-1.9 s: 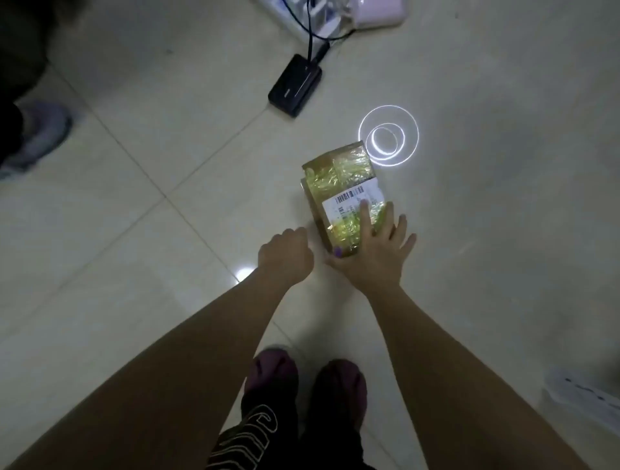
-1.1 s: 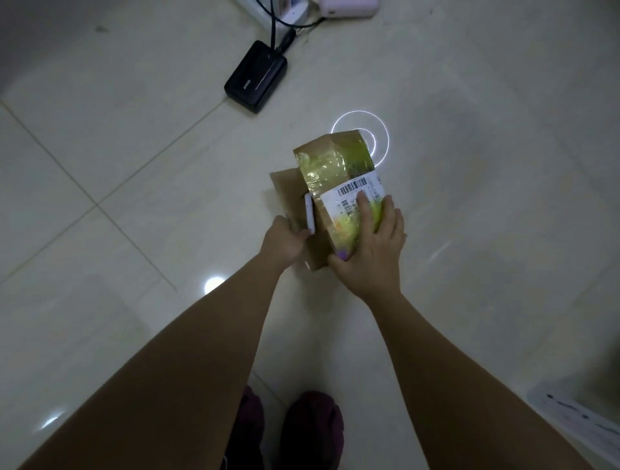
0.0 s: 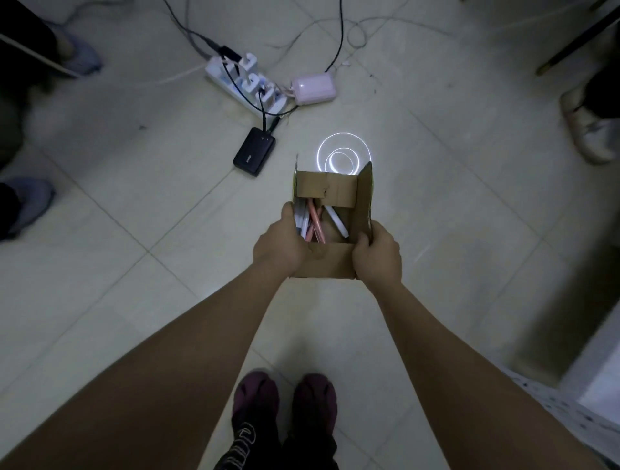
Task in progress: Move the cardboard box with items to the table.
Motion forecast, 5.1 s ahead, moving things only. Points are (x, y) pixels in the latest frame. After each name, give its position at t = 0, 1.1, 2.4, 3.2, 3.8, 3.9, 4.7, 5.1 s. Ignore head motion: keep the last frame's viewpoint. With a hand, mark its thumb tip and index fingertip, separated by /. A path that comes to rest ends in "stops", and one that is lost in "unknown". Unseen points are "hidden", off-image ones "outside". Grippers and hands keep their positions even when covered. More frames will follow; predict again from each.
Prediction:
small open cardboard box with pens: (329, 223) hidden hidden hidden outside outside outside outside

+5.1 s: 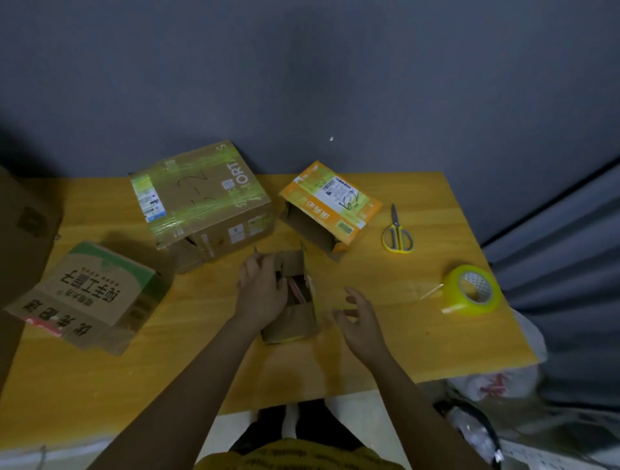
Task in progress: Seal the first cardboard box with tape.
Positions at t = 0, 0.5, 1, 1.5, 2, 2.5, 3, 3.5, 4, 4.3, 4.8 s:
yellow tape roll: (471, 290) (471, 290) (470, 290) (469, 290) (474, 293) (471, 291) (483, 273) (466, 292) (397, 323) (352, 361) (318, 379)
left hand: (283, 274)/(277, 260) (403, 282)/(401, 264) (420, 295)/(412, 272) (413, 284)/(410, 276) (408, 282)/(410, 275) (412, 288)/(412, 280) (424, 271)/(430, 272) (434, 255)/(429, 246) (372, 275)/(369, 267) (325, 296)/(328, 288) (308, 321)/(313, 314)
right hand: (334, 307)/(345, 285) (444, 306)/(447, 292) (462, 305)/(466, 291) (460, 302)/(458, 284) (462, 298)/(471, 298) (452, 287)/(463, 286) (486, 270)/(481, 260) (474, 287)/(497, 290) (393, 312)/(398, 319) (343, 346)/(348, 355) (311, 366)/(327, 345)

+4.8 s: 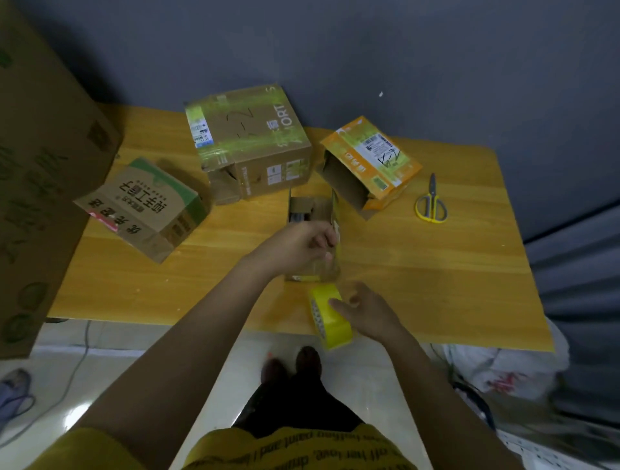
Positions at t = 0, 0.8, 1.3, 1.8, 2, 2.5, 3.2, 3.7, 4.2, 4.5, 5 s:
small open cardboard box with pens: (312, 237) (312, 237) (309, 234) (242, 227) (236, 226) (234, 231) (244, 226) (252, 223) stops
yellow tape roll: (330, 315) (333, 311) (332, 307) (300, 289) (285, 286) (288, 281) (281, 281) (295, 283) (298, 284) (301, 289) (301, 293)
left hand: (331, 249)/(336, 243) (315, 217)/(313, 229) (295, 254)/(300, 242) (251, 242)/(247, 244) (242, 237)/(243, 246) (247, 238)/(255, 239) (251, 240)/(263, 234) (252, 234)/(259, 236) (275, 224)/(267, 230) (268, 242)/(265, 244) (267, 236)/(265, 239)
right hand: (326, 295)/(344, 286) (331, 259)/(334, 263) (331, 256)/(331, 259) (284, 247)/(281, 251) (261, 239)/(261, 243) (267, 233)/(265, 235) (264, 252)/(262, 255) (272, 239)/(272, 243) (267, 236)/(269, 240) (271, 245)/(269, 237) (293, 284)/(293, 283)

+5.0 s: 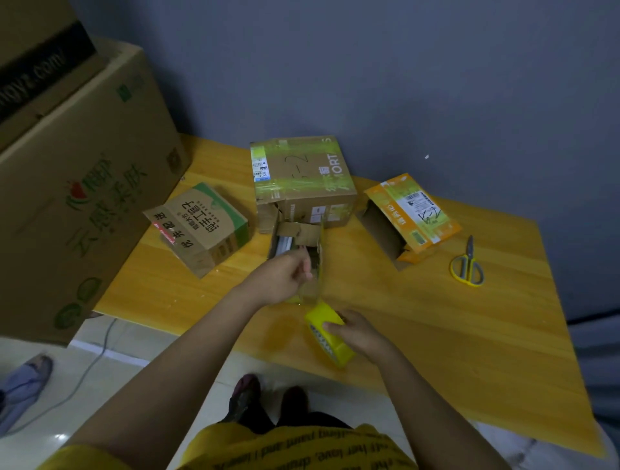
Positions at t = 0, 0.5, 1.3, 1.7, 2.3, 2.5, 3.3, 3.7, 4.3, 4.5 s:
yellow tape roll: (330, 333) (326, 340) (285, 338) (288, 334) (293, 341) (293, 344) (289, 338) stops
left hand: (308, 272)/(307, 275) (299, 273)/(293, 277) (297, 258)/(293, 264) (303, 256)/(299, 260) (304, 268)/(302, 264) (302, 270)/(300, 265) (302, 266)/(300, 259) stops
right hand: (323, 323)/(322, 322) (330, 311)/(336, 337) (299, 309)/(302, 341) (302, 302)/(303, 331) (303, 306)/(307, 335) (301, 307)/(305, 336) (300, 300)/(301, 328) stops

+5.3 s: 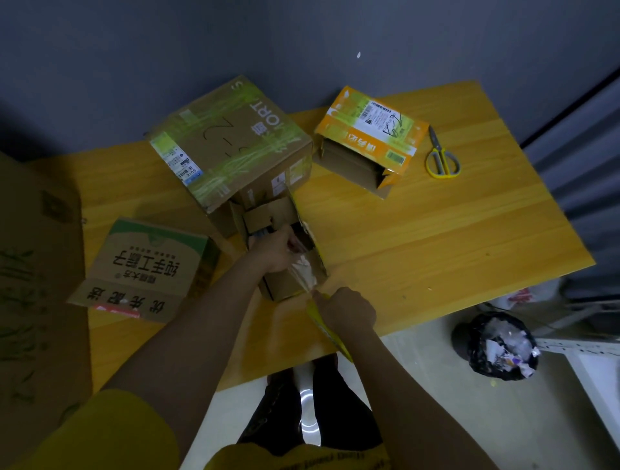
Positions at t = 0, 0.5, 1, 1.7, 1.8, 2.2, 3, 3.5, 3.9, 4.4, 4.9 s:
small open cardboard box with pens: (282, 247) (282, 264) (280, 263) (282, 264) (282, 264) (283, 266) (281, 270) (285, 266) (279, 254) (276, 245) (278, 246)
yellow tape roll: (331, 329) (354, 322) (348, 314) (347, 314) (347, 314) (348, 315) (346, 315) (347, 314) (353, 316) (345, 314) (346, 314)
left hand: (296, 253)/(293, 246) (301, 264)/(299, 262) (302, 261)/(300, 256) (300, 256)/(304, 258) (301, 256)/(303, 258) (307, 256)/(308, 263) (299, 261)/(298, 256) (311, 268)/(303, 280) (302, 259)/(303, 254) (293, 252)/(287, 251) (299, 253)/(302, 238)
right hand: (316, 285)/(339, 296) (334, 287)/(360, 293) (330, 284)/(352, 288) (327, 286)/(350, 294) (327, 285)/(350, 295) (328, 287)/(351, 294) (329, 286)/(351, 294) (329, 285)/(351, 293) (337, 289)/(355, 287) (330, 283)/(347, 280) (358, 283)/(358, 281)

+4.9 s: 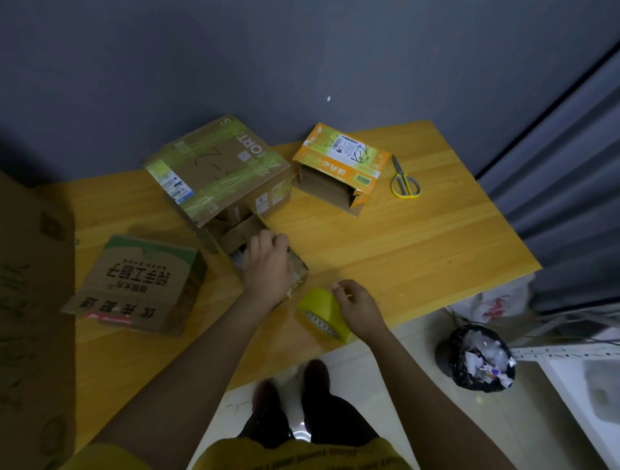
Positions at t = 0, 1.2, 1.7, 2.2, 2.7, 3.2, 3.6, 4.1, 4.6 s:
yellow-handled scissors: (403, 180) (404, 175) (399, 223) (366, 284) (355, 267) (333, 263) (331, 262) (339, 256) (342, 247)
left hand: (280, 258)/(283, 245) (373, 184)/(368, 184) (350, 197)/(346, 196) (296, 277)/(282, 275) (329, 294)/(280, 275) (335, 295)/(276, 269) (328, 297)/(277, 269) stops
right hand: (333, 283)/(334, 284) (398, 183)/(409, 180) (395, 234)/(402, 236) (357, 298)/(377, 287) (342, 281)/(368, 264) (329, 276)/(344, 265) (329, 278)/(338, 264) (334, 273)/(349, 260) (338, 250)/(350, 243)

